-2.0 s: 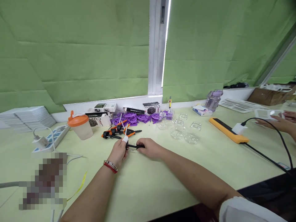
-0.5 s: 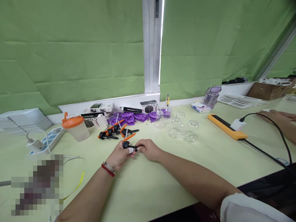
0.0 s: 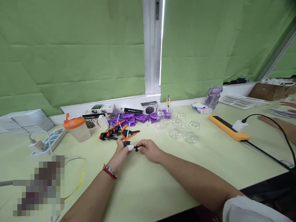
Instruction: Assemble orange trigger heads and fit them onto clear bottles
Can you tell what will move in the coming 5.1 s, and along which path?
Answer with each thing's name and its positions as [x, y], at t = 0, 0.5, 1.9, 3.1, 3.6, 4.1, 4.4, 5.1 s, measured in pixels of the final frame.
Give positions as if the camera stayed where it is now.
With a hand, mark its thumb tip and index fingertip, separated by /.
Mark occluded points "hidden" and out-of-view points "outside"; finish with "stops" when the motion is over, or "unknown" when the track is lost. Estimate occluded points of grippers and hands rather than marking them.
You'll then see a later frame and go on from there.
orange and black trigger head: [127, 144] [128, 136] [131, 139] [126, 153] [126, 154] stops
left hand: [132, 144]/[126, 138] [137, 145]/[126, 128] [140, 157]/[132, 131] [124, 142]/[127, 145] [125, 142]/[128, 146] [126, 144]/[129, 150] [127, 145]/[130, 149] [128, 145]/[131, 149]
right hand: [138, 149]/[136, 149] [136, 146]/[134, 144] [134, 148]/[133, 150] [133, 145]/[132, 145] [130, 143]/[129, 141] [127, 150]/[126, 148] [127, 152]/[126, 150] [127, 154]/[127, 150]

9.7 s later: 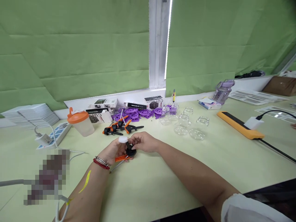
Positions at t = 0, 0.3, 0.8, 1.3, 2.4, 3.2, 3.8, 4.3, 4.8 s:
orange and black trigger head: [130, 150] [130, 150] [130, 150] [130, 151] [128, 135] [127, 143] [138, 124] [135, 126] [137, 128]
left hand: [129, 139]/[134, 145] [129, 139]/[135, 144] [129, 139]/[134, 144] [127, 138]/[134, 143] [127, 131]/[130, 131] [128, 133]/[127, 138] [126, 134]/[122, 130] [117, 130]/[112, 124] [121, 127]/[119, 120]
right hand: [132, 150]/[132, 145] [132, 149]/[132, 145] [132, 150]/[132, 145] [130, 149]/[131, 144] [129, 128]/[129, 144] [135, 146]/[135, 146] [147, 126]/[145, 126] [144, 128]/[142, 127] [138, 133]/[137, 127]

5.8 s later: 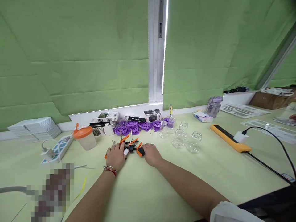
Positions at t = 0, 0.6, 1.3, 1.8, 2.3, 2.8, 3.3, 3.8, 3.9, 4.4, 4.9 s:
orange and black trigger head: [141, 151] [145, 148] [155, 150] [151, 147] [147, 144] [144, 141] [143, 142] stops
orange and black trigger head: [132, 148] [134, 147] [144, 153] [136, 146] stops
orange and black trigger head: [123, 145] [126, 143] [128, 153] [127, 154] [127, 154] [127, 154] [128, 153] [130, 150] stops
orange and black trigger head: [108, 155] [109, 151] [108, 153] [112, 158] [116, 163] [117, 161] hidden hidden hidden hidden hidden
left hand: [125, 150]/[124, 143] [125, 144]/[126, 141] [128, 147]/[127, 150] [124, 160]/[123, 147] [124, 158]/[121, 147] [124, 156]/[120, 147] [128, 161]/[125, 153] [128, 165]/[126, 156] [129, 163]/[127, 156] [130, 160]/[128, 154] [129, 158]/[127, 152]
right hand: [146, 153]/[141, 149] [150, 154]/[142, 151] [160, 157]/[153, 154] unknown

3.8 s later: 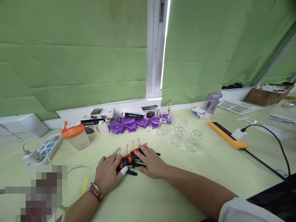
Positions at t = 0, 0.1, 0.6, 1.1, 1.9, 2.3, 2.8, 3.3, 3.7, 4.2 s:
orange and black trigger head: [141, 151] [141, 151] [141, 151] [141, 151] [141, 151] [141, 151] [142, 145] [135, 148] stops
orange and black trigger head: [133, 156] [133, 156] [133, 156] [133, 156] [133, 156] [133, 156] [133, 156] [137, 158] [125, 156] [122, 153]
clear plastic bottle: [178, 138] [178, 138] [178, 138] [178, 138] [178, 138] [178, 138] [178, 138] [178, 138] [178, 134] [170, 136]
left hand: [126, 166]/[123, 156] [127, 165]/[124, 156] [128, 161]/[125, 154] [127, 158]/[124, 151] [126, 159]/[123, 151] [123, 158]/[121, 150] [115, 155]/[114, 147] [135, 149]/[134, 146] [122, 147]/[124, 144] [123, 151]/[119, 143]
right hand: [138, 169]/[135, 152] [139, 167]/[135, 150] [139, 164]/[136, 148] [137, 162]/[134, 145] [137, 162]/[134, 144] [146, 150]/[144, 140] [152, 147]/[150, 148] [150, 157]/[150, 148] [171, 137]/[186, 128] [167, 143]/[174, 132]

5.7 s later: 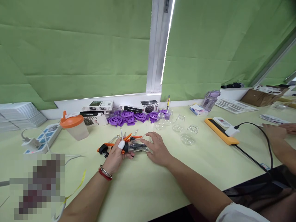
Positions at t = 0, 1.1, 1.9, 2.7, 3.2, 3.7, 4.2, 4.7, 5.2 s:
left hand: [125, 140]/[129, 136] [125, 140]/[126, 149] stops
right hand: [150, 150]/[140, 140] [145, 155]/[146, 135] [149, 139]/[147, 138] [151, 141]/[144, 139] [149, 146]/[147, 134] [153, 145]/[145, 136] [152, 140]/[146, 142] [150, 150]/[148, 133] [152, 146]/[145, 139]

